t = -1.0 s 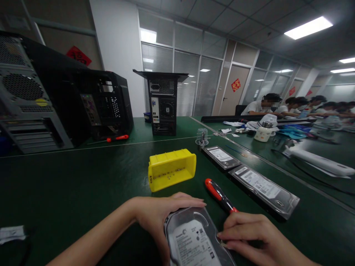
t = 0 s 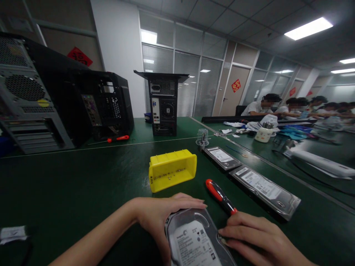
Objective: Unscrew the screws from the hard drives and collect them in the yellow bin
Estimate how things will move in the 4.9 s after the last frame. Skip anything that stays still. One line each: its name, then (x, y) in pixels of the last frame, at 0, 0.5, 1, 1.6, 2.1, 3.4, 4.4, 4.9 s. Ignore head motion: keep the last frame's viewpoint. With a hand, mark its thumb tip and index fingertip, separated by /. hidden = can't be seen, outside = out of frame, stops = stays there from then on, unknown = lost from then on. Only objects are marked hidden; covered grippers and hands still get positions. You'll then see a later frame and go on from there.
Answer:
left hand: outside/(205, 207) outside/(206, 207) outside/(205, 207) outside/(205, 207) outside/(206, 208) outside/(206, 208) outside/(201, 197) outside/(201, 198)
right hand: (233, 246)/(219, 237) (230, 242)/(214, 236) (231, 241)/(220, 237) (223, 239)/(217, 246) (226, 240)/(217, 242) (243, 252)/(224, 245) (232, 236)/(222, 242) (233, 240)/(219, 240)

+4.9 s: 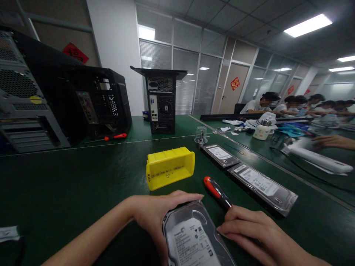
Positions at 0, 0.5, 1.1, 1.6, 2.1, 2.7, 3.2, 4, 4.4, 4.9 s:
silver hard drive with white label: (195, 245) (194, 246) (201, 246) (195, 247) (196, 244) (183, 233) (183, 231) (184, 231) (185, 231) (188, 237)
left hand: outside/(199, 196) outside/(199, 196) outside/(214, 206) outside/(199, 188) outside/(201, 193) (151, 243)/(185, 180) (148, 244)/(184, 180) unknown
right hand: (231, 237)/(216, 237) (229, 244)/(212, 244) (234, 246)/(215, 245) (233, 242)/(213, 226) outside/(207, 217) outside/(192, 202) (215, 224)/(192, 212) (214, 225)/(195, 211) (213, 224)/(195, 209) (212, 197)/(212, 178)

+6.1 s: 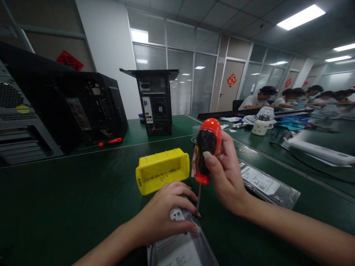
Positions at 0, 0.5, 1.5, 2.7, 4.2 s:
red and black screwdriver: (205, 163) (206, 161) (204, 165) (192, 168) hidden
right hand: (206, 152)/(206, 135) (207, 150)/(207, 131) (202, 157)/(208, 135) (177, 158)/(186, 120) (197, 170)/(193, 160)

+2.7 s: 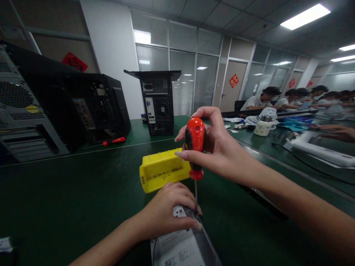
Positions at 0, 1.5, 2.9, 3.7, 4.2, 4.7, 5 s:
right hand: (181, 156)/(189, 120) (200, 165)/(196, 157) (181, 139)/(188, 155) (188, 159)/(188, 150) (171, 129)/(180, 146) (174, 134)/(179, 152) (176, 141)/(178, 155)

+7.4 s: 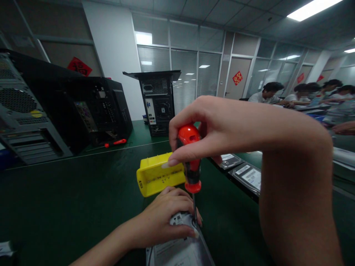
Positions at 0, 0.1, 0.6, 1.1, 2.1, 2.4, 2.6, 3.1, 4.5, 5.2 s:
red and black screwdriver: (192, 174) (193, 174) (196, 174) (190, 172) (193, 172) (193, 172) (193, 171) (191, 172) (193, 177) (199, 179)
left hand: (197, 239)/(202, 226) (196, 239)/(200, 225) (194, 237)/(197, 222) (197, 226)/(199, 222) (198, 222)/(203, 226) (198, 221)/(203, 227) (200, 227)/(203, 222) (198, 214)/(199, 215) (197, 215)/(198, 219) (198, 217)/(198, 219)
right hand: (167, 161)/(178, 157) (181, 173)/(182, 159) (197, 171)/(183, 150) (182, 168)/(175, 149) (186, 166)/(176, 154) (185, 166)/(176, 154) (186, 163)/(176, 151) (184, 161)/(167, 143) (184, 157)/(175, 163) (200, 169)/(184, 165)

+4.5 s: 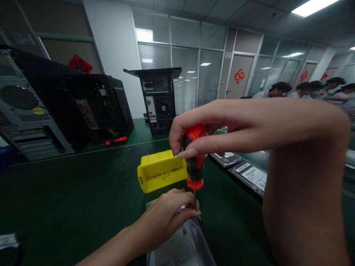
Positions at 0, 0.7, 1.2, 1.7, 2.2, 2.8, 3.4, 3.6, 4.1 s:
silver hard drive with white label: (178, 240) (179, 241) (179, 241) (179, 241) (179, 240) (179, 240) (181, 242) (182, 245) (181, 248)
red and black screwdriver: (195, 172) (201, 174) (201, 177) (205, 179) (201, 172) (198, 169) (234, 149) (234, 151) (239, 157)
left hand: (198, 212)/(199, 216) (199, 213)/(199, 215) (203, 218)/(198, 213) (201, 216)/(197, 216) (201, 214)/(198, 215) (203, 220)/(202, 215) (205, 222)/(203, 223) (206, 223)/(202, 222) (207, 225)/(198, 218)
right hand: (187, 153)/(177, 158) (202, 164)/(187, 161) (195, 169)/(182, 168) (222, 158)/(180, 156) (202, 156)/(182, 149) (183, 161)/(186, 147) (234, 136)/(221, 125) (233, 136)/(218, 126) (240, 145)/(225, 133)

